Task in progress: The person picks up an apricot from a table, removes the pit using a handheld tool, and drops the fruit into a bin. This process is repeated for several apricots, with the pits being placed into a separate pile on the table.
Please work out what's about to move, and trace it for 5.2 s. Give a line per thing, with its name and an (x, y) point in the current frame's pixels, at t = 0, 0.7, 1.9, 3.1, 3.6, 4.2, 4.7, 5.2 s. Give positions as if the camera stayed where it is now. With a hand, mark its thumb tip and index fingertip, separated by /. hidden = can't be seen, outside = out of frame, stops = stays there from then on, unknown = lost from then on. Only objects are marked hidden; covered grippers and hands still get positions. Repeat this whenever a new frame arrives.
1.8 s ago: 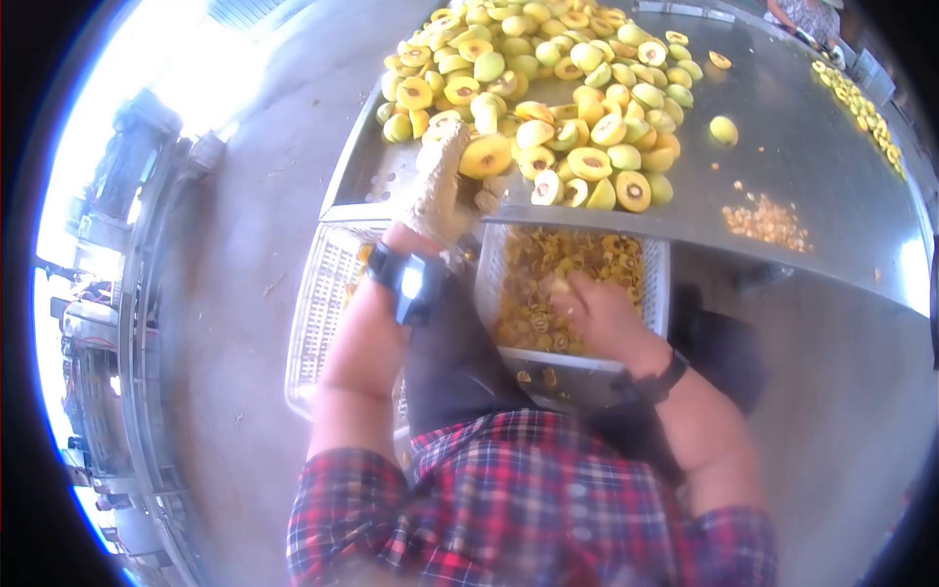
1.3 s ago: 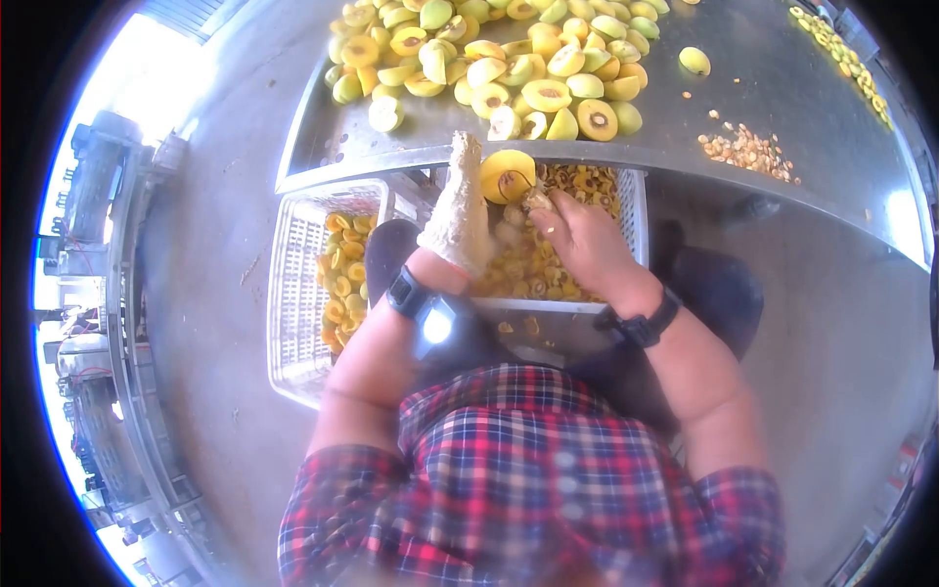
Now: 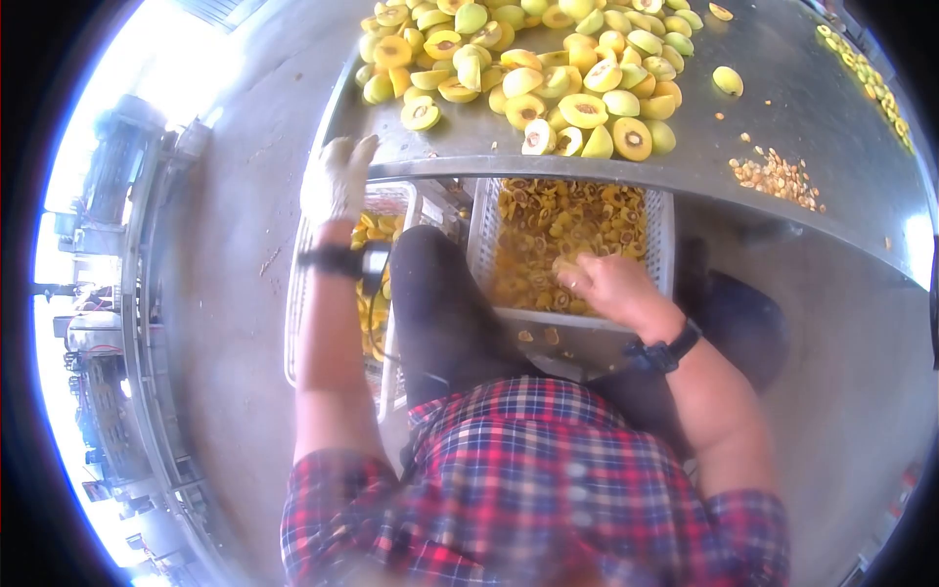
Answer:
wooden-handled pitting tool: (565, 269) (566, 232) (557, 247) (565, 276) (572, 270) (611, 206) (678, 181) (666, 178)
apricot half: (420, 113) (468, 144) (537, 230) (360, 209) hidden hidden hidden hidden
apricot half: (537, 138) (537, 138) (537, 138) (537, 138) (537, 138) (551, 130) (528, 122) (509, 119)
left hand: (369, 145)/(353, 148) (412, 94)/(472, 105) (546, 170)/(564, 210) (351, 190)/(363, 184) (531, 136)/(512, 122) (566, 140)/(535, 107) (541, 123)/(533, 111) (514, 121)/(512, 98)
right hand: (562, 274)/(585, 281) (565, 252)/(581, 241) (555, 255)/(563, 259) (561, 290)/(572, 295) (568, 276)/(589, 287) (611, 222)/(611, 225) (678, 190)/(656, 210) (666, 186)/(649, 204)

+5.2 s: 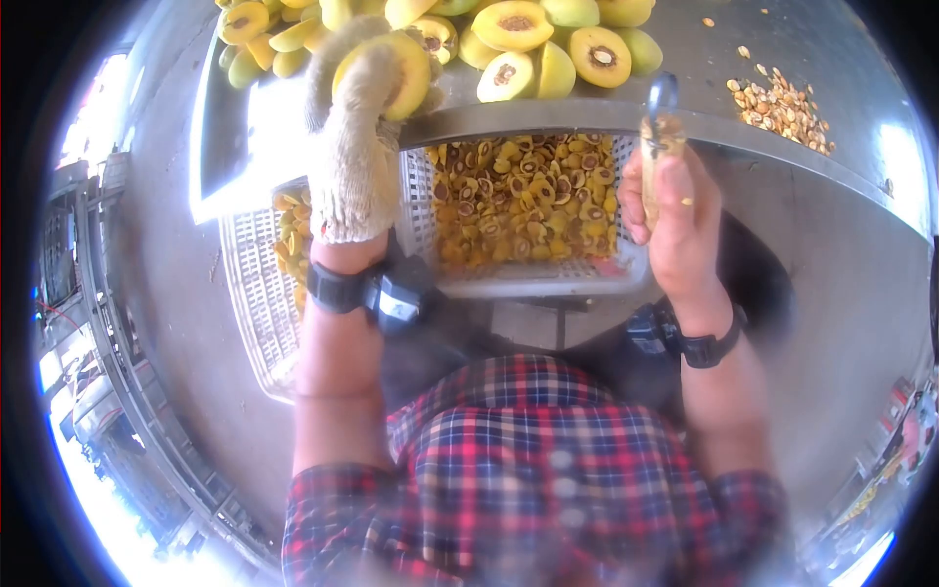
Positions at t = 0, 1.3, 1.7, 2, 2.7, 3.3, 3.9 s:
wooden-handled pitting tool: (662, 135) (553, 184) (541, 209) (538, 208) (527, 224) (520, 209) (520, 242)
apricot half: (384, 76) (508, 158) (507, 189) (504, 190) (495, 206) (484, 198) (505, 221)
left hand: (391, 77)/(385, 39) (456, 136)/(478, 109) (465, 134)/(500, 123) (454, 132)/(500, 137) (466, 151)/(497, 157) (424, 161)/(465, 152) (481, 163)/(515, 177)
right hand: (666, 156)/(631, 168) (553, 210)/(559, 199) (542, 225)/(542, 230) (535, 230)/(535, 225) (525, 241)/(528, 245) (520, 233)/(520, 208) (523, 246)/(514, 268)

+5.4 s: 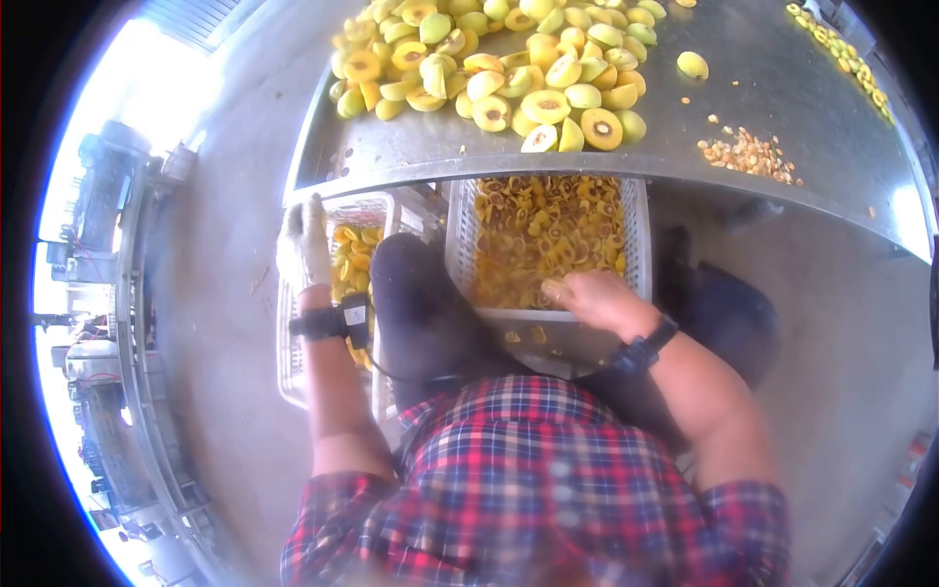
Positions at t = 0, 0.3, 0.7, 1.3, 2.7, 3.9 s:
wooden-handled pitting tool: (552, 289) (539, 281) (535, 278) (571, 195) (549, 213) (540, 242)
apricot half: (491, 113) (491, 113) (499, 113) (535, 181) (527, 190) (537, 204)
left hand: (307, 202)/(311, 201) (447, 132)/(427, 127) (510, 109)/(482, 109) (520, 152)/(544, 153) (538, 178)/(544, 166) (528, 152)/(552, 191)
right hand: (547, 291)/(570, 303) (536, 282)/(563, 295) (531, 286)/(558, 292) (580, 205)/(578, 230) (547, 218)/(548, 239) (546, 231)/(551, 274)

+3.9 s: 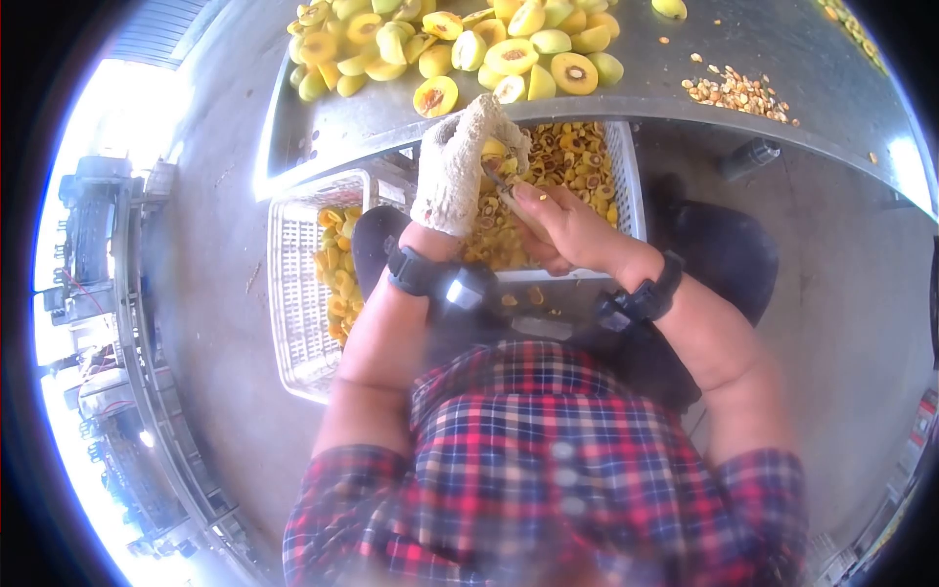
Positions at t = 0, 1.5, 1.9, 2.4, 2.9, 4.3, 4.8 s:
wooden-handled pitting tool: (512, 197) (518, 230) (517, 205) (526, 157) (525, 170) (520, 202) (512, 211)
apricot half: (434, 97) (434, 97) (458, 90) (477, 127) (503, 147) (509, 172) (501, 165)
left hand: (485, 101)/(519, 140) (312, 162)/(306, 161) (465, 93)/(443, 81) (458, 94)/(494, 81) (478, 102)/(514, 118) (517, 130)/(528, 159) (466, 106)/(512, 124)
right hand: (517, 184)/(530, 231) (517, 234)/(542, 236) (514, 211)/(531, 210) (526, 169)/(535, 167) (523, 182)/(539, 186) (523, 190)/(549, 238) (520, 207)/(521, 248)

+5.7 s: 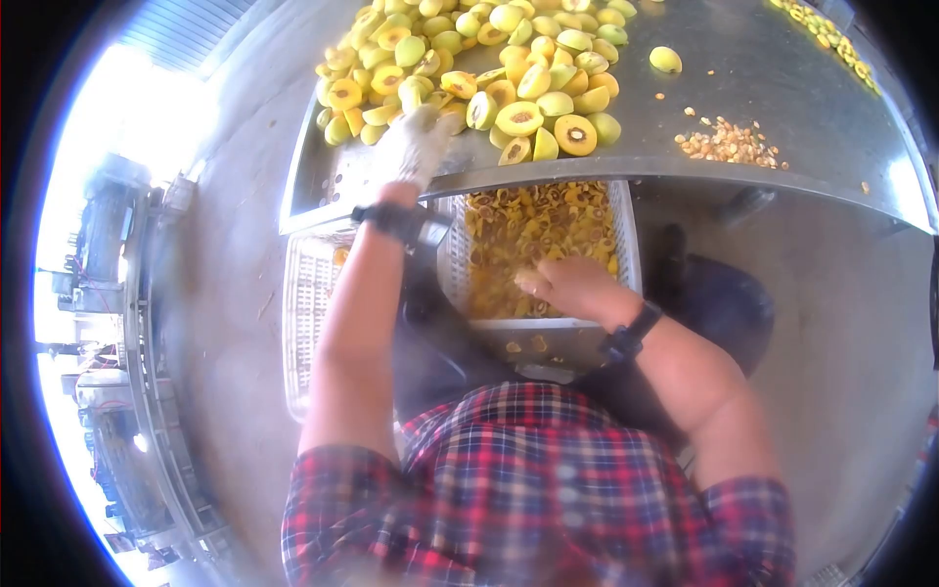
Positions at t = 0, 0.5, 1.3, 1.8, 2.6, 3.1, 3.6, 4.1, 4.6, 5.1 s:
wooden-handled pitting tool: (527, 280) (532, 252) (533, 220) (524, 251) (533, 282) (524, 284) (517, 259) (537, 214) (526, 234) (521, 255)
apricot half: (481, 110) (466, 107) (508, 195) (517, 215) (398, 204) hidden hidden hidden hidden hidden
apricot half: (453, 114) (453, 114) (453, 114) (453, 114) (453, 114) (453, 114) (461, 126) (502, 199) (509, 214) (510, 227)
left hand: (453, 120)/(437, 121) (482, 101)/(479, 94) (475, 155)/(511, 164) (523, 176)/(540, 197) (347, 185)/(391, 177) (441, 134)/(426, 126) (460, 111)/(467, 103) (472, 159)/(506, 153) (496, 164)/(525, 184) (508, 174)/(532, 200)
right hand: (522, 285)/(549, 287) (526, 257)/(540, 254) (530, 229)/(539, 231) (531, 260)/(539, 283) (525, 286)/(549, 285) (519, 285)/(546, 294) (512, 270)/(529, 266) (536, 225)/(542, 225) (530, 239)/(536, 265) (532, 245)/(534, 289)

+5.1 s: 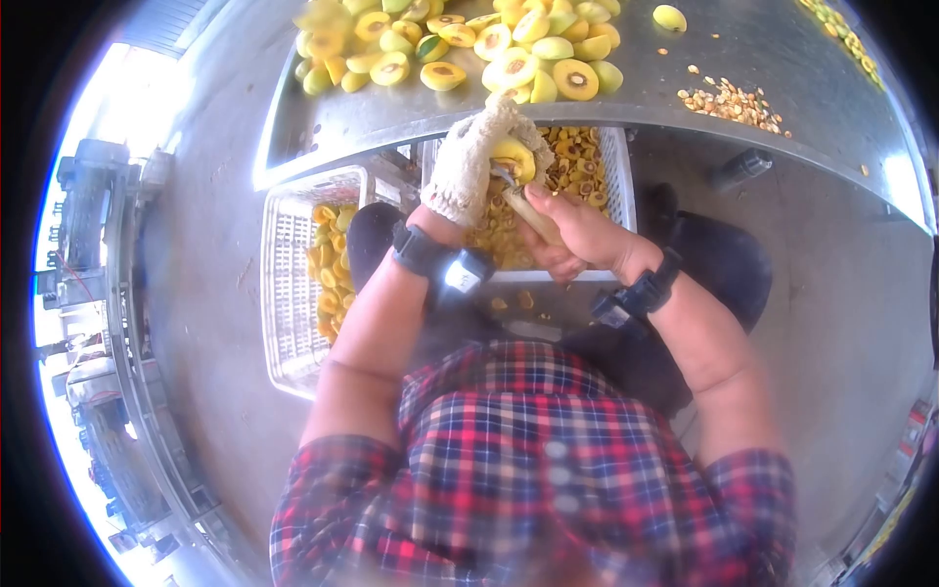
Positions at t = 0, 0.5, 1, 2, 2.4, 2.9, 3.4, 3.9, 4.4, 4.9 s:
wooden-handled pitting tool: (516, 198) (527, 212) (518, 238) (539, 153) (530, 164) (530, 165) (522, 193) (537, 234) (528, 230) (538, 181)
apricot half: (511, 158) (423, 126) hidden hidden hidden hidden hidden hidden hidden hidden
apricot half: (442, 75) (442, 75) (442, 75) (502, 130) (513, 136) (510, 140) (522, 156) (306, 195) hidden hidden
apricot half: (509, 69) (509, 69) (509, 69) (509, 69) (509, 69) (509, 69) (509, 69) (509, 69) (509, 69) (488, 54)
left hand: (506, 108)/(531, 138) (369, 91)/(422, 94) (344, 128)/(331, 132) (464, 91)/(501, 88) (480, 98)/(509, 104) (476, 103)/(503, 106) (506, 101)/(534, 126) (282, 164)/(311, 169) (482, 70)/(458, 60) (486, 40)/(492, 37)
right hand: (529, 187)/(530, 235) (520, 224)/(542, 243) (515, 242)/(544, 246) (541, 165)/(541, 163) (533, 174)/(533, 177) (532, 172)/(539, 188) (537, 179)/(535, 236) (530, 236)/(562, 253) (527, 234)/(552, 248) (536, 195)/(552, 204)

